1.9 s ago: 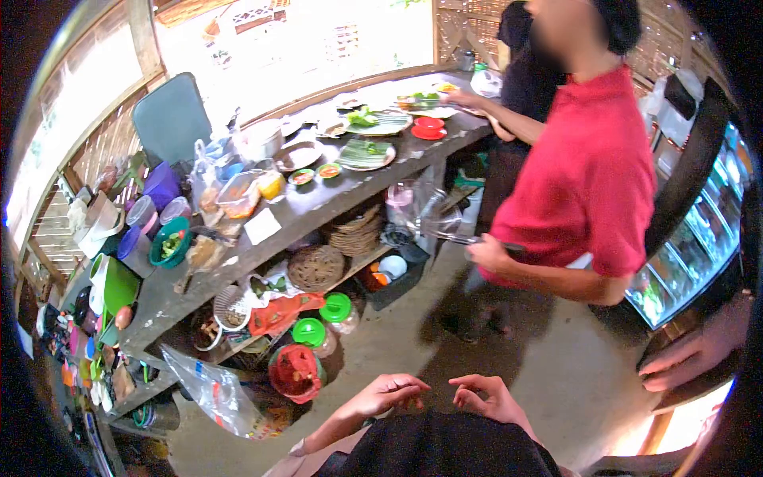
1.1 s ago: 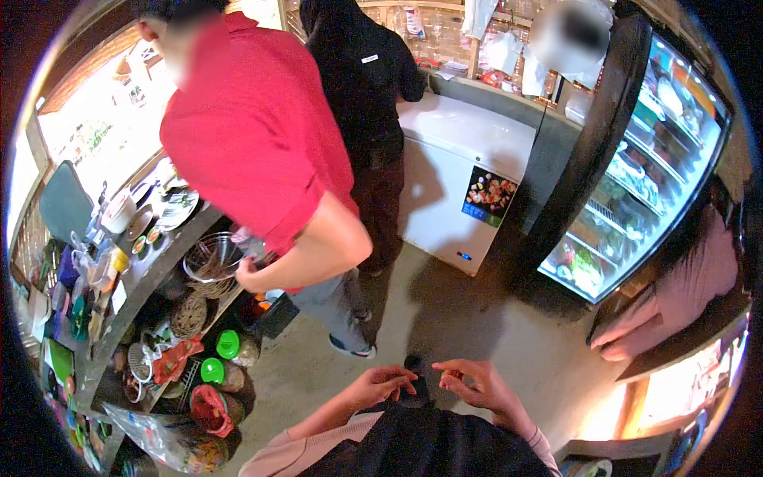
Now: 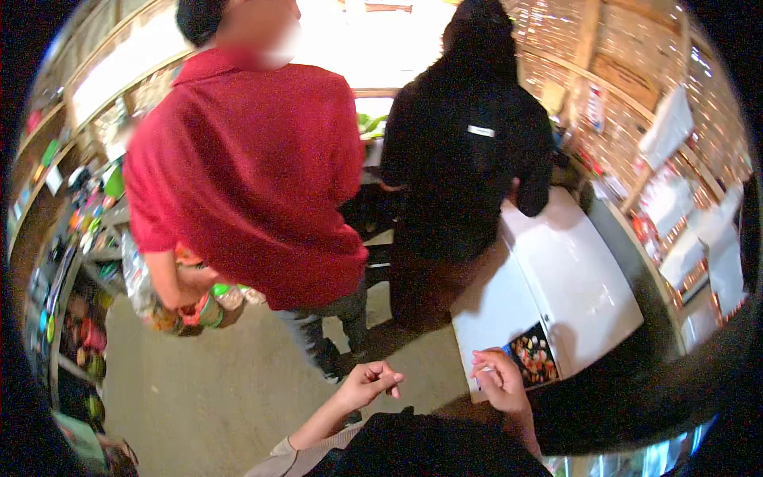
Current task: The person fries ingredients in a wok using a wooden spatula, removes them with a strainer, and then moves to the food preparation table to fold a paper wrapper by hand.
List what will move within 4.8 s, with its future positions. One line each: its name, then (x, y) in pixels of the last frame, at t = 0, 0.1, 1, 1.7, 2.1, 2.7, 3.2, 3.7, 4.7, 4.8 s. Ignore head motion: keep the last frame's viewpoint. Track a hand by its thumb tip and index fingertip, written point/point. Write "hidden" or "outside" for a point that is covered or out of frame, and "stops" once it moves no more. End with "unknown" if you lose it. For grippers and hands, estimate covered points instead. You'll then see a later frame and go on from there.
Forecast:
left hand: (396, 371)/(397, 380) (367, 376)/(372, 387) (104, 335)/(109, 344) (135, 236)/(136, 241) (173, 185)/(178, 185) (205, 148)/(209, 149) stops
right hand: (482, 365)/(476, 352) (450, 365)/(443, 361) (136, 343)/(133, 337) (158, 207)/(160, 202) (210, 133)/(213, 129) (339, 104)/(342, 105) (359, 118)/(362, 119) (356, 118)/(358, 120) (360, 114)/(362, 114) (357, 108)/(360, 108)

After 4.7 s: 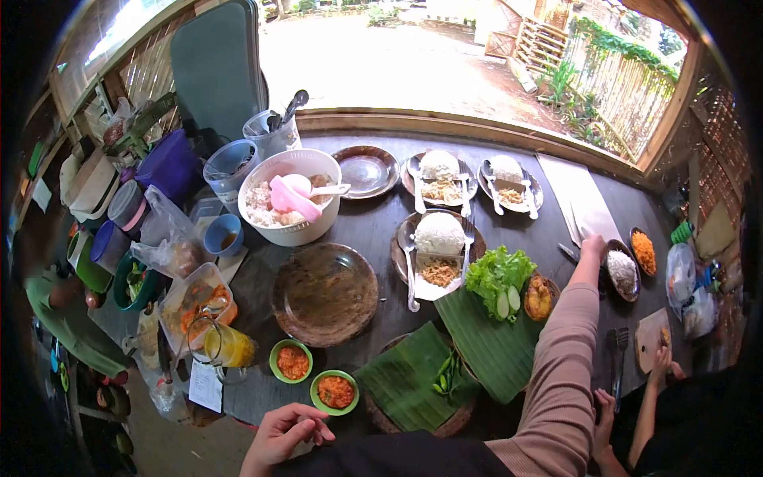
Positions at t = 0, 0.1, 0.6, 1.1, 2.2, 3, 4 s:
brown paper wrapper sheet: (579, 200) (582, 199) (560, 161) (217, 457) (235, 426) (241, 406) (224, 397)
left hand: (309, 418)/(323, 412) (308, 420)/(322, 413) (218, 450)/(233, 452) (144, 451)/(134, 434) (187, 420)/(193, 410) (182, 423)/(186, 427) (166, 432)/(175, 438)
right hand: (587, 231)/(589, 231) (592, 223)/(594, 222) (612, 191)/(616, 194) (135, 459)/(124, 441) (208, 424)/(188, 416) (203, 415)/(207, 393) (197, 447)/(200, 438)

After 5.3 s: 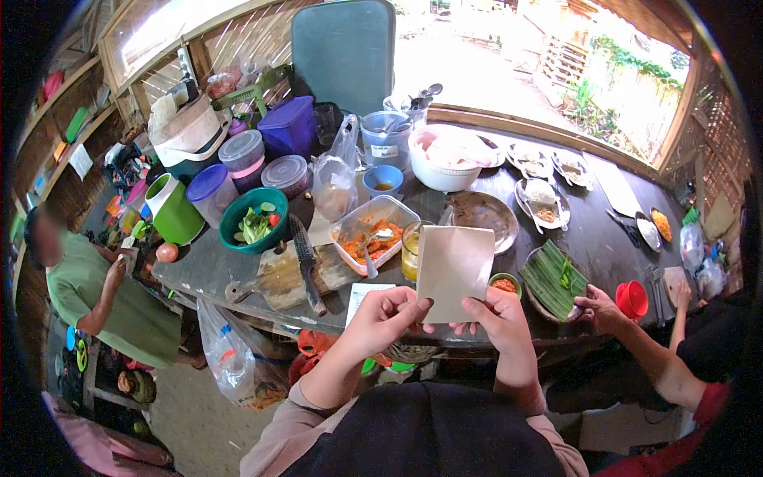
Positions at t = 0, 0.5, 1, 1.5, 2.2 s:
brown paper wrapper sheet: (454, 274) (454, 275) (462, 320) (468, 328) (469, 340)
left hand: (427, 299)/(424, 313) (439, 309)/(448, 310) (442, 333)/(439, 343) (444, 331)/(441, 346) (451, 335)/(454, 331)
right hand: (468, 299)/(456, 299) (456, 303)/(452, 289) (487, 306)/(489, 298) (506, 300)/(505, 304) (503, 302)/(493, 306)

